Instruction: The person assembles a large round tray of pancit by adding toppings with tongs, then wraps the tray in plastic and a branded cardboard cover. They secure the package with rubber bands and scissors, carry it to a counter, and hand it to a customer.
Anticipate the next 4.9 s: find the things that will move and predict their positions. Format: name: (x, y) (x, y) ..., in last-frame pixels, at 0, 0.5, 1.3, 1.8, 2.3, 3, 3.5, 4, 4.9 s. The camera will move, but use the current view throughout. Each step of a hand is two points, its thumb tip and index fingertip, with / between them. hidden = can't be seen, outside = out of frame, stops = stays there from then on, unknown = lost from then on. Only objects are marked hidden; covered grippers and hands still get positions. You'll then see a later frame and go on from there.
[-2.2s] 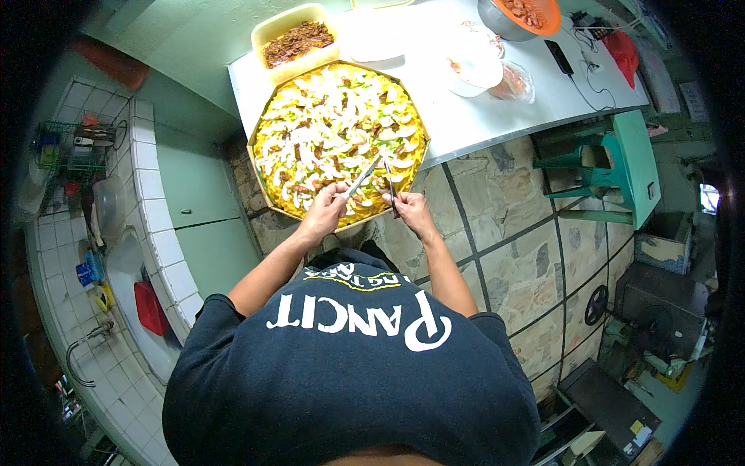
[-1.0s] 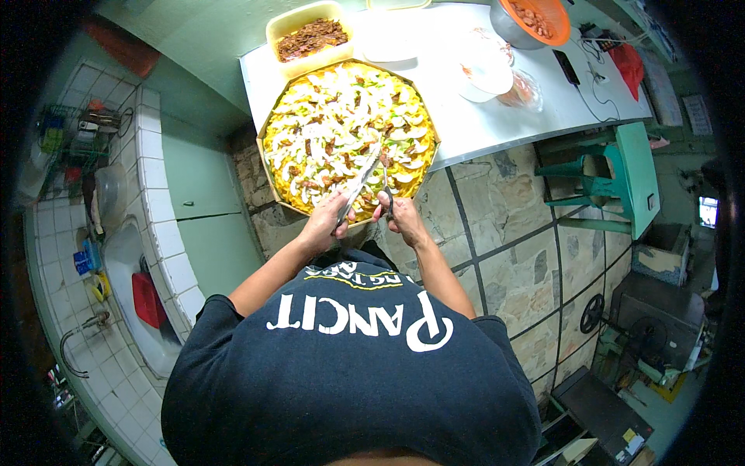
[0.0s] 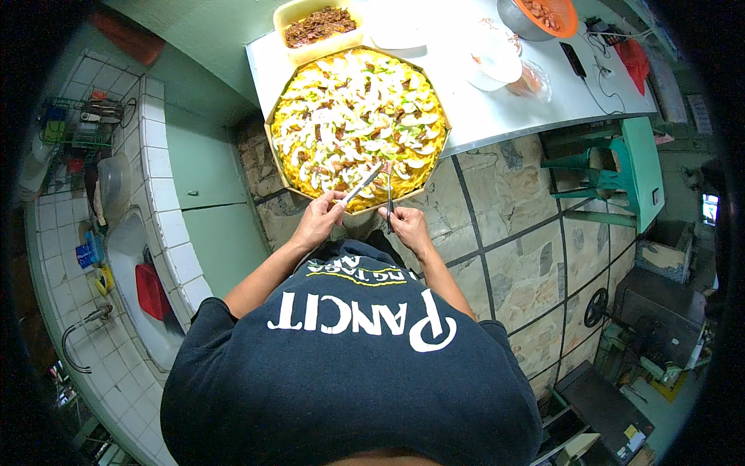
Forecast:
metal tongs: (361, 185) (363, 192) (354, 183) (360, 100) (363, 91) (244, 153) (247, 163) (235, 186) (241, 184)
black-handled scissors: (389, 200) (397, 206) (390, 195) (485, 187) (479, 153) (381, 42) (385, 49) (398, 61) (386, 93)
small piece of reddish meat: (385, 167) (392, 176) (376, 166) (382, 84) hidden hidden hidden hidden hidden
left hand: (344, 203)/(346, 201) (344, 207)/(346, 204) (336, 204)/(337, 199) (346, 119)/(341, 110) (346, 99)/(341, 95) (241, 176)/(242, 173) (242, 186)/(244, 184) (232, 208)/(235, 208) (240, 208)/(242, 205)
right hand: (382, 210)/(394, 227) (388, 206)/(399, 224) (389, 216)/(407, 218) (475, 194)/(478, 208) (469, 161)/(481, 176) (385, 43)/(394, 37) (386, 50)/(403, 50) (404, 68)/(417, 69) (383, 92)/(408, 93)

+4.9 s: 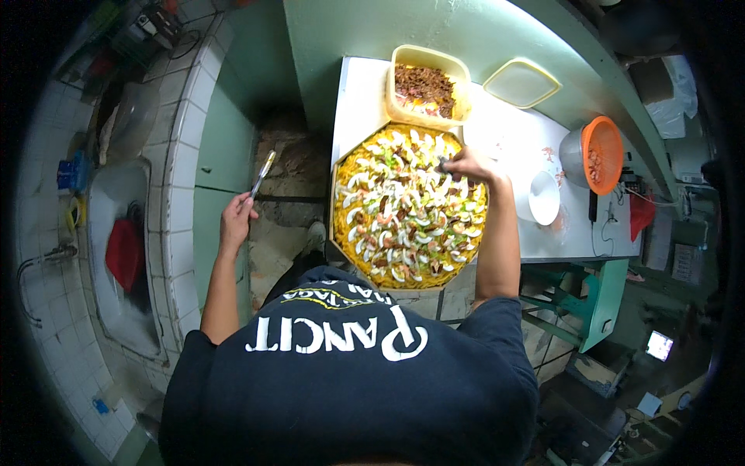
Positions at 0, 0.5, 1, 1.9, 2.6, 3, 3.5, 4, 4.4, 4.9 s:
metal tongs: (263, 174) (252, 195) (264, 179) (265, 180) (255, 181) (258, 191) (260, 172) (279, 163) (386, 69) (399, 71)
black-handled scissors: (442, 165) (459, 111) (467, 121) (461, 115) (457, 100) (466, 129) (478, 176) (453, 190) (459, 209) (464, 259)
left hand: (251, 198)/(253, 195) (243, 212)/(245, 211) (251, 202)/(252, 200) (252, 203)/(255, 201) (243, 200)/(245, 198) (246, 210)/(248, 208) (248, 192)/(250, 189) (266, 184)/(269, 182) (370, 74)/(365, 67) (388, 82)/(395, 76)
right hand: (442, 164)/(460, 175) (456, 109)/(467, 121) (466, 138)/(477, 148) (455, 123)/(469, 136) (463, 110)/(470, 110) (474, 105)/(473, 108) (480, 185)/(489, 185) (464, 205)/(470, 199) (458, 223)/(467, 226) (456, 271)/(466, 286)

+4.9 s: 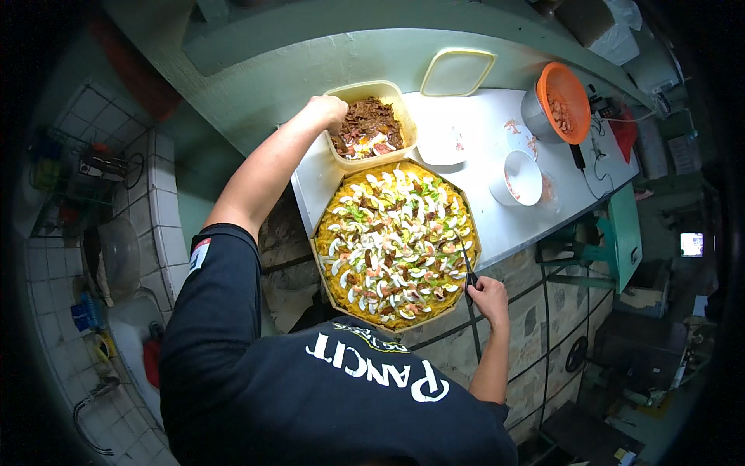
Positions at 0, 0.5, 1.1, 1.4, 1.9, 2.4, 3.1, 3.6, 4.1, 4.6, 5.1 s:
metal tongs: (329, 124) (341, 121) (342, 142) (340, 161) (349, 189) (344, 183) (341, 180) (378, 192) (376, 189) (382, 188) (392, 189)
black-handled scissors: (468, 268) (396, 169) (376, 153) (379, 170) (385, 198) (386, 195) (437, 212) (418, 210) (418, 202) (423, 205) (429, 197)
slice of reddish meat: hidden (381, 135) (376, 125) (374, 141) (376, 175) (372, 173) (372, 167) (409, 187) (406, 182) (409, 184) (416, 185)
left hand: (327, 134)/(331, 124) (321, 120)/(327, 111) (324, 152)/(325, 143) (325, 172)/(330, 179) (333, 199)/(335, 204) (329, 192)/(330, 196) (324, 191)/(327, 195) (357, 197)/(360, 203) (359, 191)/(364, 195) (363, 192)/(365, 194) (372, 192)/(370, 195)
right hand: (465, 283)/(480, 292) (391, 185)/(415, 186) (369, 159)/(375, 178) (372, 181)/(385, 192) (379, 201)/(391, 220) (377, 195)/(391, 212) (430, 209)/(426, 222) (409, 211)/(412, 231) (413, 206)/(420, 227) (417, 203)/(426, 222) (421, 198)/(431, 215)

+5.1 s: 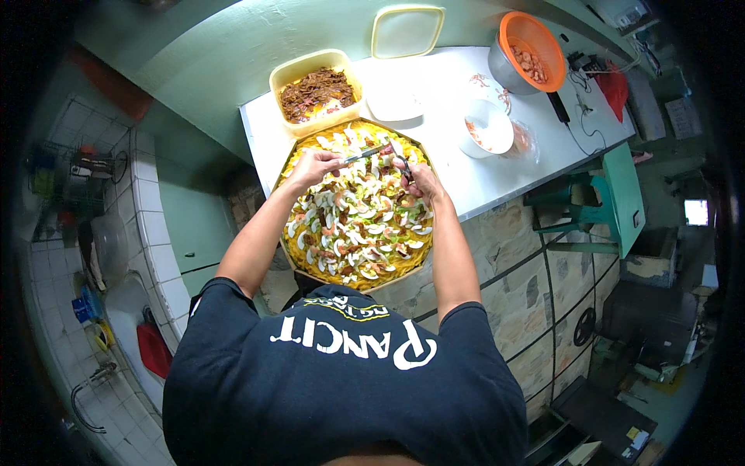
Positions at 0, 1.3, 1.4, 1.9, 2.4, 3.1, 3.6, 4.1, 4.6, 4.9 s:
metal tongs: (363, 155) (319, 200) (330, 195) (340, 190) (339, 191) (316, 188) (288, 232) (306, 229) (307, 214) (307, 215)
black-handled scissors: (403, 161) (394, 234) (384, 221) (381, 207) (381, 202) (384, 194) (391, 253) (347, 239) (346, 222) (347, 222)
slice of reddish meat: (388, 149) (348, 179) (363, 176) (368, 178) (365, 182) (341, 173) (306, 210) (330, 210) (331, 198) (330, 200)
left hand: (343, 160)/(343, 163) (303, 214)/(309, 215) (315, 204)/(320, 208) (318, 201)/(321, 206) (317, 201)/(320, 205) (296, 202)/(301, 203) (273, 250)/(277, 247) (289, 244)/(294, 241) (292, 227)/(296, 229) (291, 227)/(296, 228)
right hand: (394, 162)/(406, 178) (388, 237)/(403, 251) (375, 223)/(392, 240) (372, 209)/(388, 229) (372, 205)/(387, 221) (383, 191)/(388, 216) (388, 252)/(392, 265) (338, 244)/(358, 257) (337, 223)/(352, 240) (338, 222)/(350, 240)

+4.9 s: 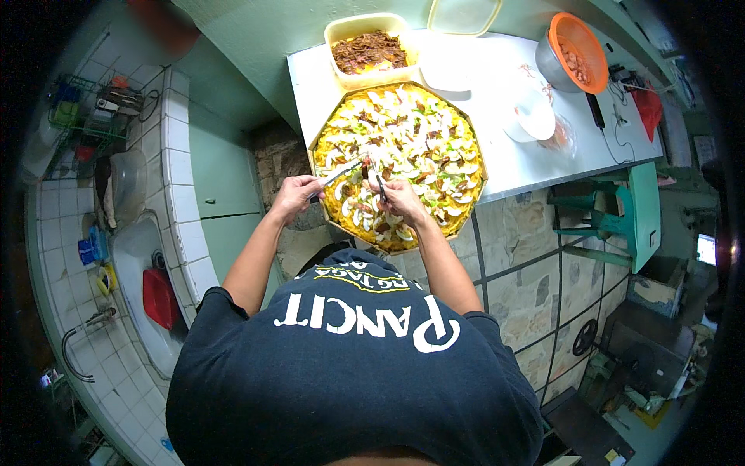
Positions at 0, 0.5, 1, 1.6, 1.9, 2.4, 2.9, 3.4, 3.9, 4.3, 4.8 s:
metal tongs: (340, 172) (339, 172) (351, 170) (360, 170) (354, 167) (348, 165) (356, 166) (330, 160) (326, 178) (328, 148) (427, 100)
black-handled scissors: (380, 184) (379, 195) (386, 190) (398, 191) (399, 188) (391, 179) (398, 174) (410, 161) (497, 211) (490, 199) (476, 122)
slice of reddish meat: (365, 161) (363, 155) (381, 154) (389, 159) (382, 158) (377, 155) (386, 157) hidden hidden hidden hidden
left hand: (322, 181)/(326, 184) (319, 183)/(325, 186) (330, 182)/(335, 185) (339, 178)/(341, 185) (333, 175)/(335, 181) (327, 174)/(329, 177) (335, 174)/(337, 177) (311, 174)/(315, 173) (308, 191)/(305, 188) (306, 165)/(306, 164) (411, 111)/(412, 103)
right hand: (371, 182)/(380, 202) (370, 190)/(380, 214) (378, 192)/(383, 209) (386, 190)/(401, 211) (388, 188)/(402, 206) (380, 179)/(394, 195) (390, 173)/(398, 189) (421, 162)/(421, 182) (499, 212)/(488, 231) (485, 201)/(481, 219) (472, 128)/(483, 131)

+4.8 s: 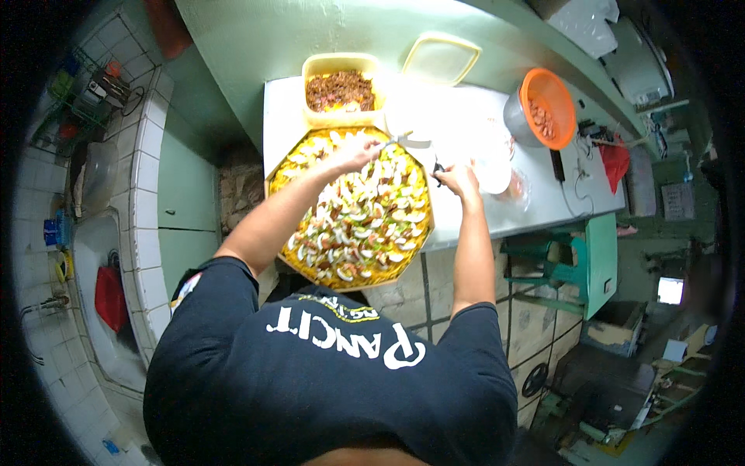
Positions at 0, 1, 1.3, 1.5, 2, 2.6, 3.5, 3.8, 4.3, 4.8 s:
metal tongs: (392, 141) (358, 94) (347, 91) (346, 93) (424, 139) (398, 228) (364, 103) (370, 110) (389, 93) (397, 101)
black-handled scissors: (438, 168) (429, 129) stops
left hand: (375, 151)/(378, 143) (372, 114)/(376, 111) (265, 237)/(250, 219) (252, 316)/(241, 308) (229, 303)/(231, 301) (240, 278)/(242, 275) (226, 317)/(228, 315) (226, 312)/(229, 312) (228, 308)/(230, 306) (232, 300)/(234, 297)
right hand: (434, 173)/(445, 178) (383, 114)/(379, 107) (376, 89)/(372, 85) (376, 88)/(370, 85) (457, 165)/(457, 160) (425, 244)/(425, 238) (378, 106)/(383, 109) (390, 112)/(394, 112) (401, 101)/(404, 99) (409, 111)/(414, 112)

